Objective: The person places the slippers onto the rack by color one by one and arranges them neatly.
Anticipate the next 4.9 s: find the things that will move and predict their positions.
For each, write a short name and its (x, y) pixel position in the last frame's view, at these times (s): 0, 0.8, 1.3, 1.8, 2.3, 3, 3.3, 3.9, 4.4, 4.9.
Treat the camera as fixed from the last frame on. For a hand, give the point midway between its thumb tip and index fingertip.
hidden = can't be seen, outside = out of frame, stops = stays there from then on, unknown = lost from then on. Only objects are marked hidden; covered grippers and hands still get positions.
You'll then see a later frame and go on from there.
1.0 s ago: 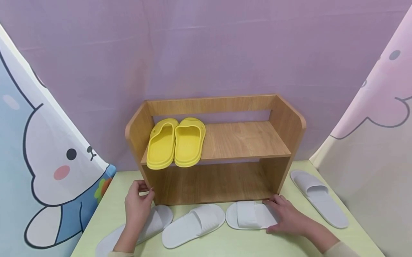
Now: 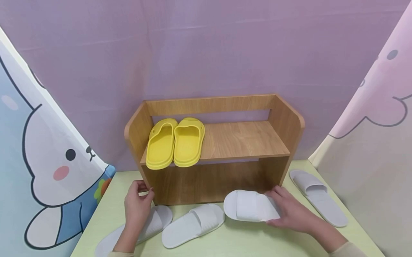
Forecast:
white slipper: (254, 206) (249, 194) (251, 176) (250, 154) (247, 140) (248, 134) (250, 134) (249, 135) (250, 137) (253, 136)
right hand: (264, 210) (262, 199) (264, 183) (263, 165) (260, 151) (258, 144) stops

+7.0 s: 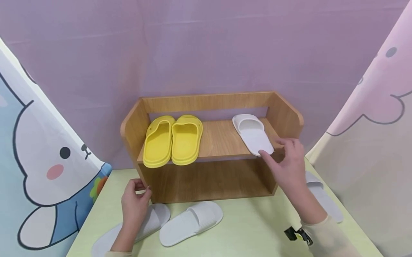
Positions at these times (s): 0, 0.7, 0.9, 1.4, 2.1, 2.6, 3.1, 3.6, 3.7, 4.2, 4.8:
left hand: (144, 185) (145, 185) (145, 185) (145, 185) (145, 185) (144, 185) (145, 185) (145, 185) (144, 186) (144, 190) (175, 215)
right hand: (267, 148) (283, 158) (285, 161) (287, 170) (285, 172) (282, 172) stops

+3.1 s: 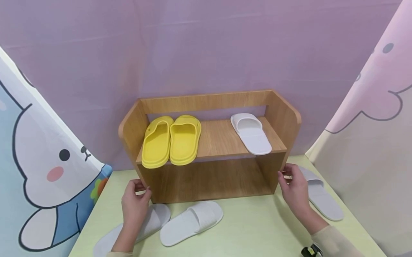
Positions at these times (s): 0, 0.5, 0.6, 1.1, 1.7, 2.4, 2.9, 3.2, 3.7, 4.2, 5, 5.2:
white slipper: (192, 223) (192, 223) (192, 223) (192, 223) (192, 223) (192, 223) (193, 223) (192, 223) (194, 219) (197, 216) (207, 206) (210, 203)
left hand: (145, 186) (144, 186) (143, 187) (143, 191) (175, 215) (181, 224) (181, 228) (179, 230) (181, 225) (183, 220) (190, 211) (193, 209)

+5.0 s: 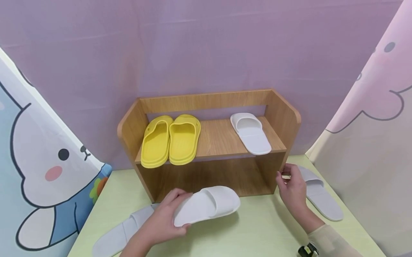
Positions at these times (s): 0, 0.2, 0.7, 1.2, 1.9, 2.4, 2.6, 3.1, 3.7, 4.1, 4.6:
white slipper: (206, 206) (209, 203) (215, 197) (212, 175) (211, 156) (212, 148) (212, 147) (210, 143) (214, 142) (213, 141) (217, 138)
left hand: (189, 211) (192, 209) (196, 204) (195, 187) (198, 167) (202, 158) (203, 156) (203, 152) (207, 153) (211, 152) (217, 151)

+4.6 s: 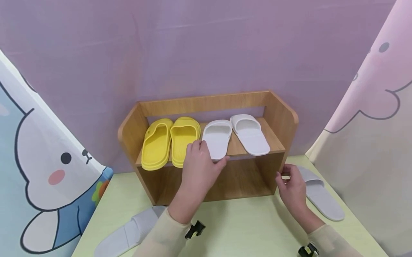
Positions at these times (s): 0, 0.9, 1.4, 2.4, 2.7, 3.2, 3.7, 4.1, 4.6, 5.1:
left hand: (216, 152) (219, 159) (218, 155) (219, 156) (219, 157) (221, 167) (210, 200) (189, 209) (160, 213) (147, 220)

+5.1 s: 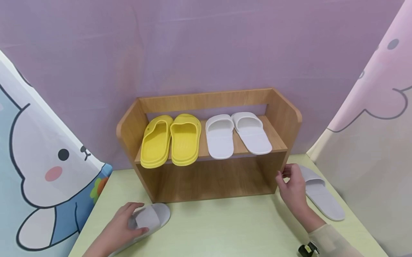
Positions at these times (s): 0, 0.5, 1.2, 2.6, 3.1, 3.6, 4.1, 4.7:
gray slipper: (133, 229) (133, 229) (134, 229) (135, 228) (142, 226) (150, 219) (160, 212) (171, 197)
left hand: (146, 218) (138, 226) (131, 233) (125, 238) (131, 235) (139, 228) (148, 223) (160, 211)

